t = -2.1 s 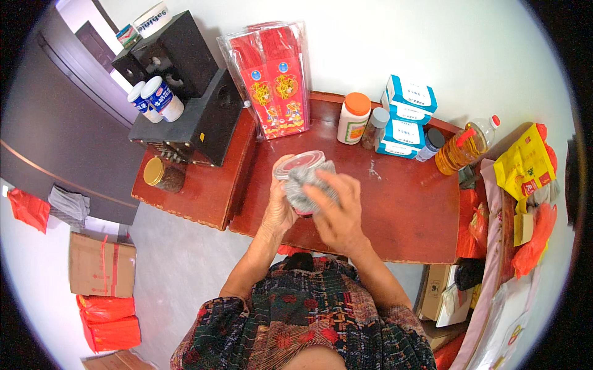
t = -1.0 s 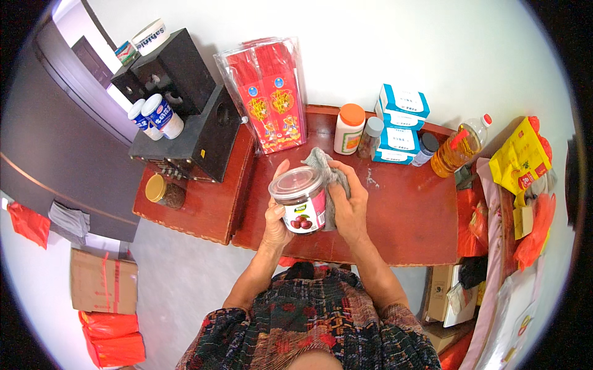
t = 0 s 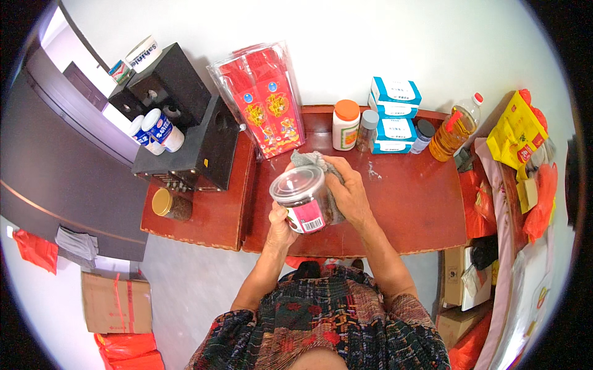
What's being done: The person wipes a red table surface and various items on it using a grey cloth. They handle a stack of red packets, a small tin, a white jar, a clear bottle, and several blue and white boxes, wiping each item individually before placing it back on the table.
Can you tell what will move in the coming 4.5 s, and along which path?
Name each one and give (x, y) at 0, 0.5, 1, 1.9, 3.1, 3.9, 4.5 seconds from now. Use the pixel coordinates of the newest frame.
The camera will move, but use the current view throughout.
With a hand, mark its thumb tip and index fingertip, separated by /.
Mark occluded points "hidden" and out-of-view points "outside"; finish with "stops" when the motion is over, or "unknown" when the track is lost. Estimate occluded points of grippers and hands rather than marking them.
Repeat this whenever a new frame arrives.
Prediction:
grey cloth: (317, 165) (306, 185) (292, 208) (284, 192) (295, 228) (315, 223) (394, 219)
small clear tin with pink and white label: (304, 200) (276, 179) (269, 175) (269, 210) (211, 206) (194, 203) (194, 203)
left hand: (283, 205)/(293, 172) (250, 178)/(272, 161) (248, 177)/(268, 163) (257, 200)/(280, 177) (230, 205)/(197, 209) (219, 197)/(193, 208) (350, 137)/(326, 116)
right hand: (327, 178)/(320, 160) (297, 218)/(300, 195) (293, 212)/(290, 197) (295, 220)/(292, 201) (304, 223)/(295, 218) (323, 214)/(313, 208) (404, 215)/(395, 208)

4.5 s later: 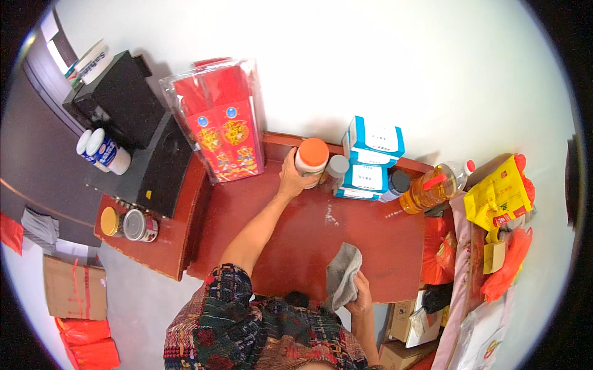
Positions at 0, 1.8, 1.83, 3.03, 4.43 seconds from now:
grey cloth: (343, 276) (262, 251) (263, 253) (299, 261) (293, 225)
white jar with orange lid: (310, 163) (291, 238) (292, 241) (285, 247) (289, 246)
left hand: (316, 176)/(295, 148) (294, 263)/(282, 236) (292, 264)/(282, 237) (294, 257)/(278, 230) (296, 266)/(282, 230)
right hand: (354, 275)/(347, 264) (276, 265)/(269, 257) (276, 268)/(268, 260) (304, 257)/(312, 241) (294, 217)/(296, 212)

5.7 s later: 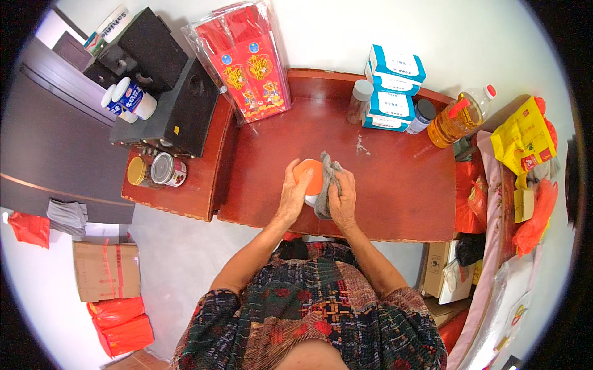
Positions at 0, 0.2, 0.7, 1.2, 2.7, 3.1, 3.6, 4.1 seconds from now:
grey cloth: (326, 185) (327, 186) (332, 186) (323, 181) (331, 198) (311, 193) (309, 186) (311, 181)
white jar with orange lid: (310, 180) (310, 182) (318, 182) (314, 182) (318, 219) (293, 194) (296, 176) (299, 176)
left hand: (309, 171)/(298, 161) (324, 189)/(294, 160) (328, 194)/(302, 149) (329, 196)/(306, 164) (320, 249)/(317, 223) (306, 201)/(281, 182) (298, 177)/(273, 162) (300, 195)/(304, 157)
right hand: (333, 184)/(334, 173) (330, 177)/(328, 168) (304, 172)/(299, 166) (329, 181)/(326, 174) (323, 179)/(319, 180) (315, 192)/(315, 176) (315, 172)/(316, 161) (314, 178)/(317, 163)

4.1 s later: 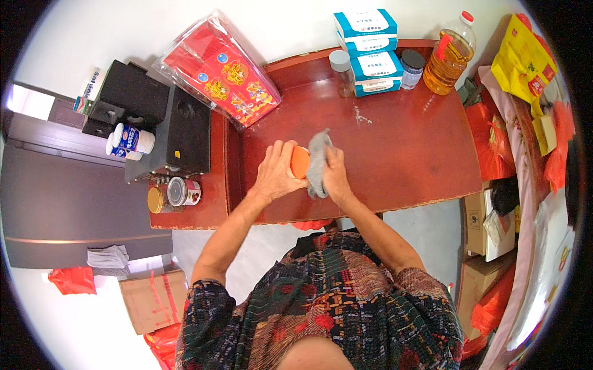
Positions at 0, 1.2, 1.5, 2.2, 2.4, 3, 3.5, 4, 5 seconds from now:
grey cloth: (317, 165) (306, 153) (304, 160) (300, 172) (265, 163) (314, 157) (321, 168) (320, 176) (294, 158)
white jar with orange lid: (300, 163) (290, 151) (280, 160) (271, 178) (262, 177) (271, 173) (274, 174) (265, 160) (270, 161)
left hand: (307, 181)/(299, 143) (301, 155)/(274, 141) (278, 159)/(255, 151) (272, 188)/(247, 171) (270, 191)/(244, 171) (245, 193)/(219, 166) (259, 194)/(234, 161) (290, 187)/(264, 153) (301, 185)/(260, 153)
right hand: (319, 161)/(317, 145) (306, 144)/(302, 136) (303, 149)/(302, 141) (300, 165)/(298, 154) (269, 171)/(263, 159) (311, 148)/(297, 144) (326, 149)/(308, 144) (323, 156)/(305, 142) (304, 168)/(292, 144)

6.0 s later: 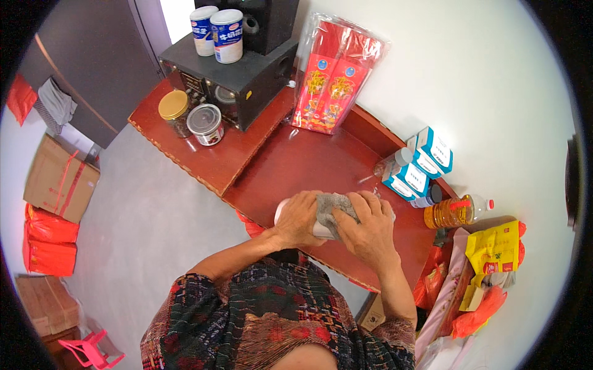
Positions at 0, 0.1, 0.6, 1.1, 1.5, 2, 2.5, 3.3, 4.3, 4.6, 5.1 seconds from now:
grey cloth: (334, 209) (335, 214) (340, 184) (316, 228) (335, 242) (338, 242) (349, 267) (426, 221) (371, 203) (367, 219) (365, 208)
white jar with orange lid: (320, 220) (320, 227) (339, 218) (313, 142) (310, 124) (304, 121) stops
clear bottle with grey cap: (393, 163) (393, 163) (393, 163) (393, 163) (393, 163) (393, 163) (393, 163) (390, 203) (350, 206) (346, 208) (340, 203)
left hand: (327, 232)/(330, 202) (322, 244)/(327, 207) (330, 246)/(332, 197) (320, 165)/(300, 132) (314, 147)/(296, 116) (305, 141)/(288, 115) (376, 176)/(371, 152) (390, 215)/(391, 191) (345, 209)/(354, 194) (348, 220)/(356, 198) (348, 226)/(347, 199)
right hand: (346, 223)/(339, 210) (345, 221)/(343, 210) (348, 190)/(336, 180) (322, 216)/(316, 212) (346, 232)/(340, 228) (349, 233)/(343, 229) (360, 261)/(356, 256) (430, 220)/(437, 204) (364, 213)/(374, 208) (366, 196)/(360, 193) (374, 207)/(378, 198)

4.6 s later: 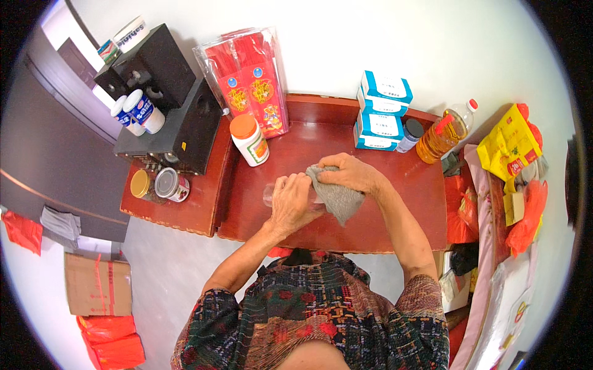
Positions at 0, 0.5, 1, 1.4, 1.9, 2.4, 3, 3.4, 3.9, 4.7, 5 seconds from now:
grey cloth: (336, 194) (322, 187) (328, 193) (306, 189) (320, 171) (299, 203) (303, 201) (330, 168) (281, 180) (293, 127) (308, 215)
clear bottle with grey cap: (309, 195) (304, 193) (312, 211) (294, 169) (302, 178) (269, 159) (273, 147) (265, 147) (264, 143) (287, 172) (280, 171)
left hand: (322, 204)/(312, 181) (322, 209)/(310, 186) (328, 230)/(323, 182) (295, 165)/(291, 149) (295, 169)/(304, 155) (260, 153)/(263, 136) (238, 134)/(279, 127) (226, 133)/(260, 121) (247, 143)/(271, 138) (274, 163)/(275, 141) (269, 157)/(276, 146)
right hand: (320, 174)/(318, 174) (329, 181)/(329, 170) (326, 179)/(317, 178) (314, 182)/(317, 157) (332, 155)/(332, 138) (314, 174)/(298, 168) (300, 217)/(316, 182) (332, 173)/(335, 158) (287, 196)/(277, 175) (299, 149)/(292, 143) (302, 187)/(295, 186)

